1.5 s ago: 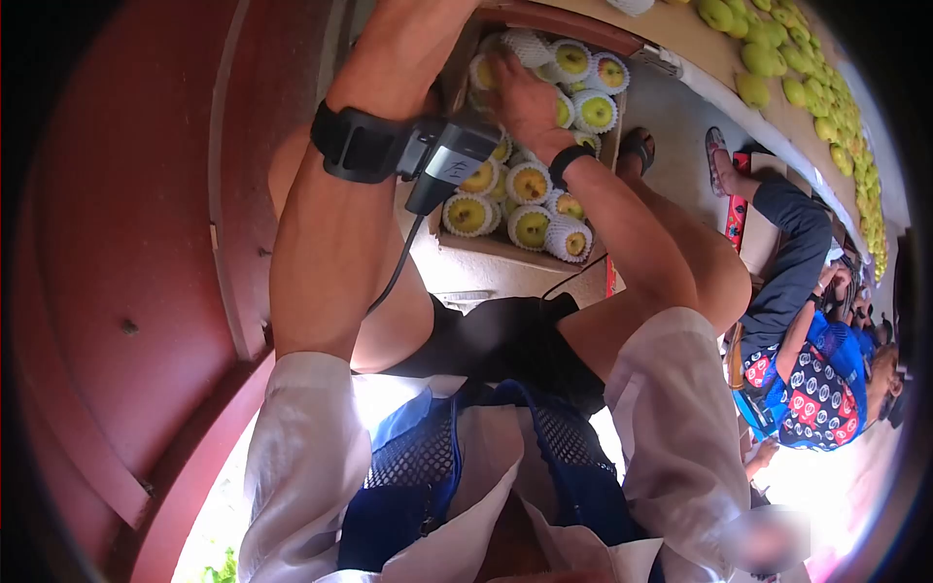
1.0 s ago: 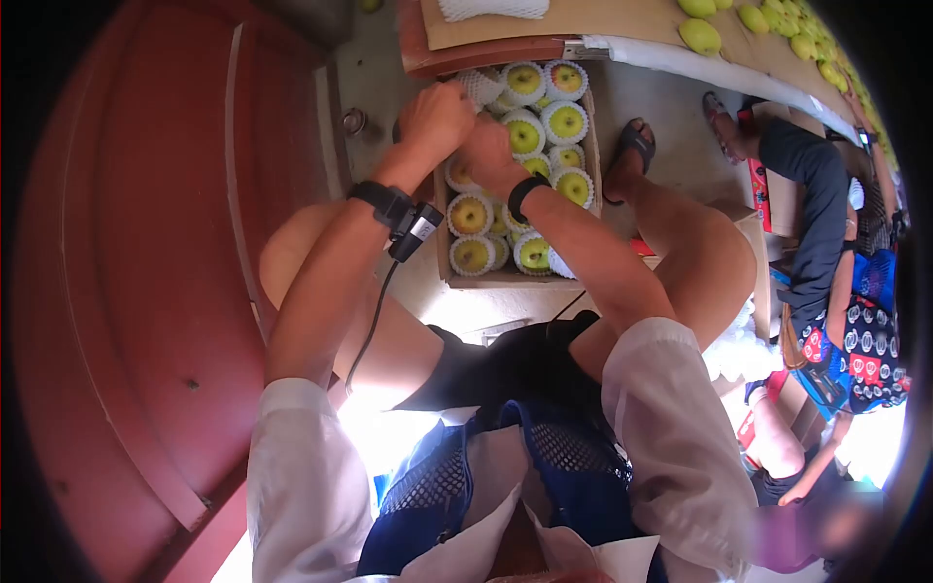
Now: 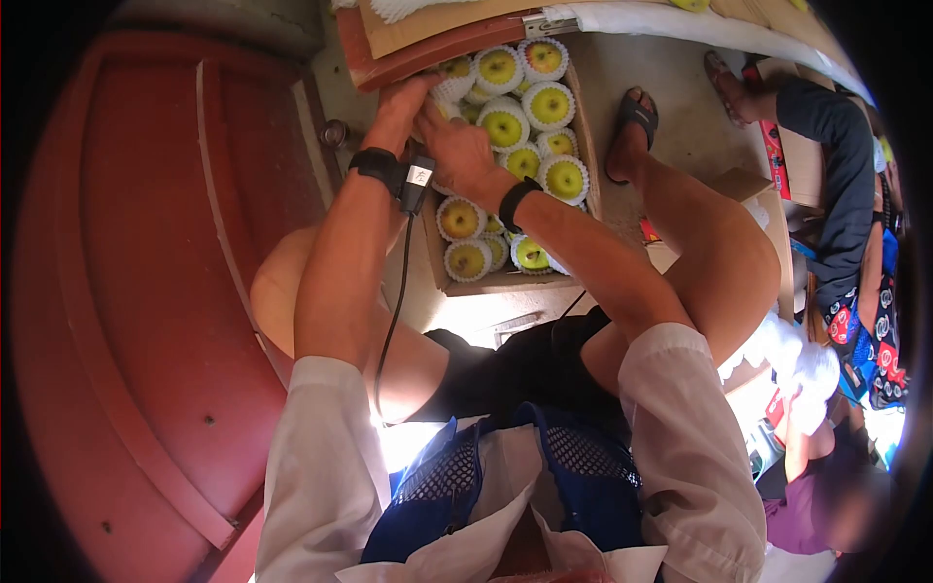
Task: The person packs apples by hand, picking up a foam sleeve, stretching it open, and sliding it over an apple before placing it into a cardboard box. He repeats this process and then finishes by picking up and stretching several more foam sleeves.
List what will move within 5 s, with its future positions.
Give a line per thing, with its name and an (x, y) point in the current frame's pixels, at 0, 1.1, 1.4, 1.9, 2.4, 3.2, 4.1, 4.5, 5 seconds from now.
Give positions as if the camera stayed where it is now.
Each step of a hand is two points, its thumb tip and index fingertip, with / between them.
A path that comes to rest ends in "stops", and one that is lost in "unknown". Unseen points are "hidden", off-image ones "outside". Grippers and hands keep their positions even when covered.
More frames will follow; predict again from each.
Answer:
green apple wrapped in white foam net: (445, 99) (440, 115) (445, 113) (445, 112) (432, 115) (427, 124) stops
left hand: (440, 72)/(430, 69) (433, 78)/(421, 64) (456, 90)/(437, 65) (451, 87)/(431, 61) (422, 97)/(411, 98) outside outside outside outside
right hand: (430, 152)/(418, 112) (443, 148)/(426, 113) (441, 147)/(430, 121) (442, 150)/(429, 124) (437, 147)/(425, 116) (470, 1)/outside outside outside outside

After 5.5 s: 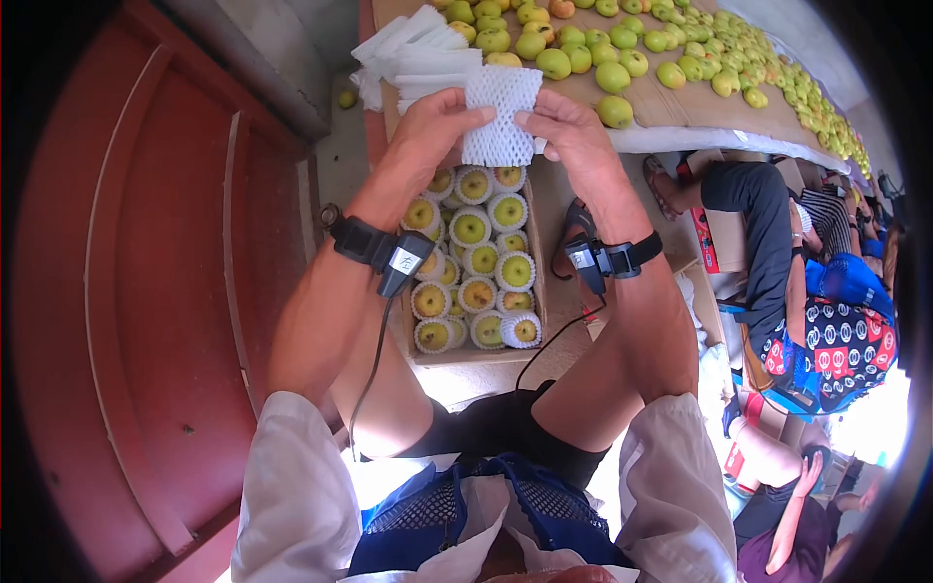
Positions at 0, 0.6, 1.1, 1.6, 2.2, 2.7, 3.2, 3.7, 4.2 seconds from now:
white foam net sleeve: (500, 117) (486, 115) (506, 103) (535, 118) (502, 113) (515, 112) (526, 112) (516, 117) (517, 121)
left hand: (487, 114)/(491, 106) (486, 110)/(487, 97) (482, 116)/(493, 95) (512, 139)/(523, 99) (497, 104)/(507, 98) (482, 93)/(501, 96) (502, 117)/(505, 105) (489, 113)/(508, 107) (496, 120)/(507, 115)
right hand: (518, 113)/(509, 96) (528, 106)/(533, 103) (535, 98)/(514, 113) (553, 106)/(544, 95) (518, 116)/(524, 101) (555, 96)/(538, 100) (576, 92)/(557, 93) (557, 96)/(539, 96) (549, 102)/(539, 101)

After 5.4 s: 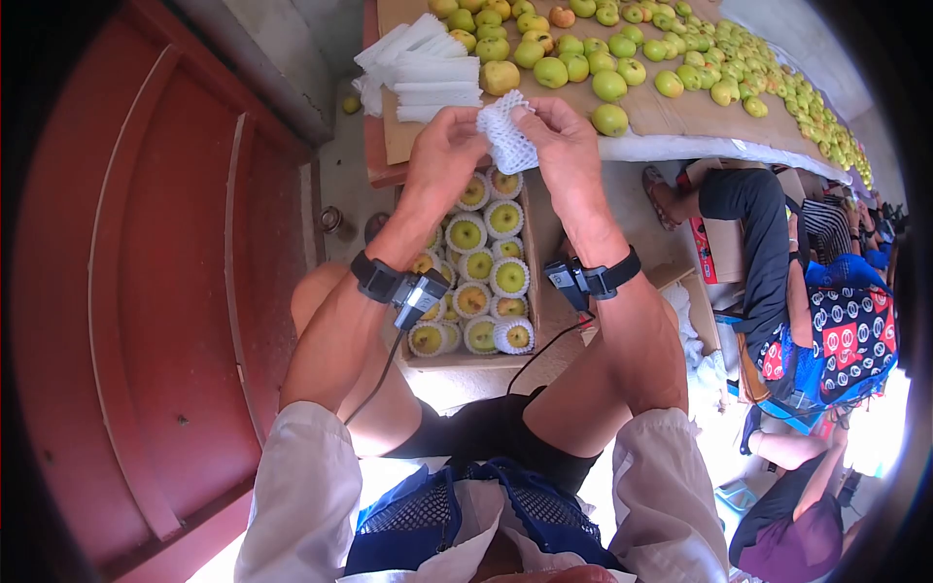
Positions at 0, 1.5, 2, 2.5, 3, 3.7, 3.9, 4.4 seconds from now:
white foam net sleeve: (507, 133) (473, 113) (463, 120) (488, 128) (484, 134) (488, 126) (495, 127) (488, 140)
left hand: (487, 138)/(484, 120) (454, 107)/(455, 86) (451, 110)/(452, 93) (456, 129)/(457, 116) (460, 132)/(456, 113) (464, 94)/(488, 103) (453, 106)/(482, 110) (456, 116)/(480, 113)
right hand: (518, 110)/(515, 107) (530, 96)/(491, 110) (490, 132)/(484, 133) (506, 125)/(503, 114) (512, 121)/(497, 107) (522, 98)/(500, 85) (523, 100)/(502, 89) (509, 111)/(491, 107)

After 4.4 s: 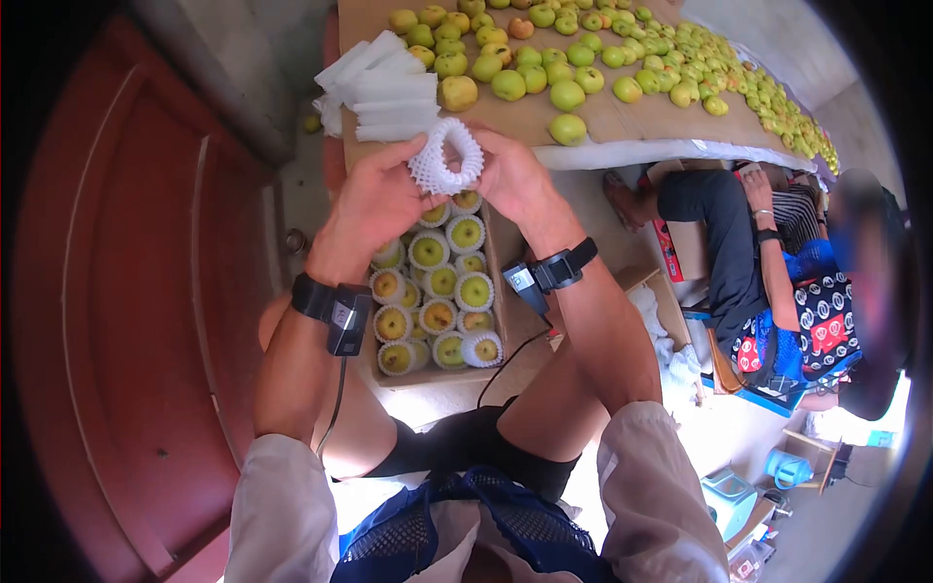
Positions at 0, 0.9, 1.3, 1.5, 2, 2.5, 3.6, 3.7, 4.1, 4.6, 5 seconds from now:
white foam net sleeve: (446, 157) (357, 132) (353, 135) (362, 133) (361, 130) (358, 126) (378, 115) (378, 114) (382, 122) (386, 125) (396, 120)
yellow apple: (458, 93) (453, 94) (484, 80) (496, 83) (476, 99) (475, 96) (481, 114) (479, 113) (486, 124) (490, 123) (496, 127)
left hand: (413, 136)/(438, 131) (319, 128)/(341, 112) (316, 132)/(337, 111) (323, 131)/(343, 110) (321, 126)/(342, 108) (320, 123)/(343, 103) (341, 106)/(361, 89) (342, 107)/(362, 89) (346, 112)/(364, 94) (350, 116)/(367, 96) (358, 113)/(376, 91)
right hand: (467, 127)/(448, 124) (443, 107)/(464, 77) (516, 68)/(487, 70) (527, 70)/(492, 72) (460, 123)/(484, 76) (509, 73)/(472, 81) (464, 133)/(488, 96) (462, 133)/(483, 97) (471, 146)/(486, 102) (475, 144)/(501, 96) (488, 103)/(513, 86)

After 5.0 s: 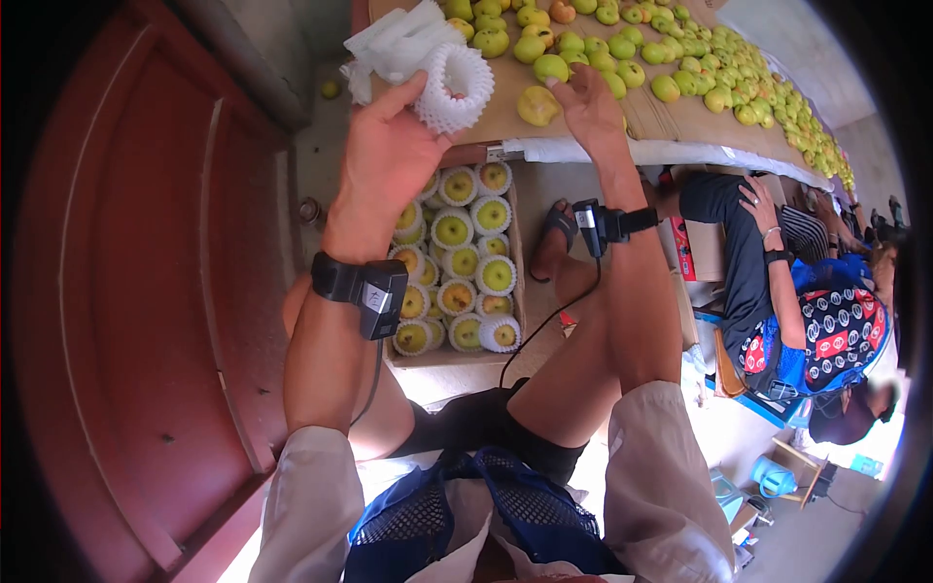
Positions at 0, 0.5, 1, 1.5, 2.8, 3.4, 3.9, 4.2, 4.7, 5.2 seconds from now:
white foam net sleeve: (453, 89) (512, 83) (558, 74) (558, 81) (545, 103) (553, 88) (550, 87) (554, 86) (553, 84) (544, 73)
yellow apple: (538, 105) (538, 105) (538, 105) (538, 105) (547, 99) (555, 80) (553, 79) (556, 81) (556, 81) (548, 75)
left hand: (415, 76)/(433, 56) (477, 69)/(497, 56) (535, 59)/(549, 56) (534, 54)/(543, 58) (515, 81)/(521, 89) (515, 66)/(528, 68) (505, 70)/(520, 73) (520, 63)/(531, 78) (547, 63)/(554, 64) (538, 65)/(545, 62)
right hand: (539, 85)/(562, 71) (553, 66)/(526, 67) (597, 62)/(580, 58) (583, 66)/(574, 70) (571, 80)/(566, 90) (593, 62)/(578, 69) (591, 62)/(578, 68) (591, 59)/(578, 65) (594, 60)/(580, 68) (594, 68)/(589, 63)

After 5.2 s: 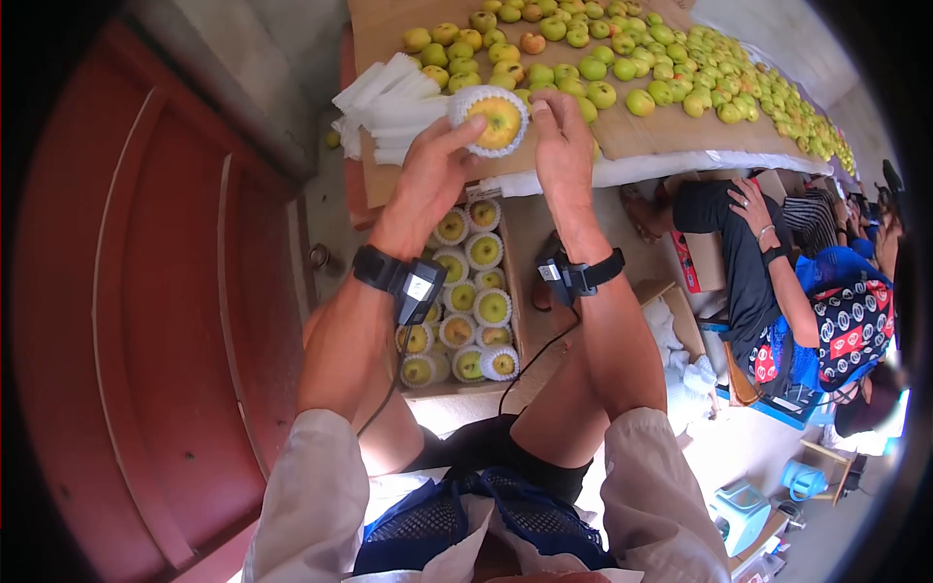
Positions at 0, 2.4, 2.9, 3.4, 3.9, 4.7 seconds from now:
white foam net sleeve: (488, 121) hidden hidden hidden (390, 291) hidden
yellow apple: (491, 122) hidden hidden hidden (393, 288) hidden

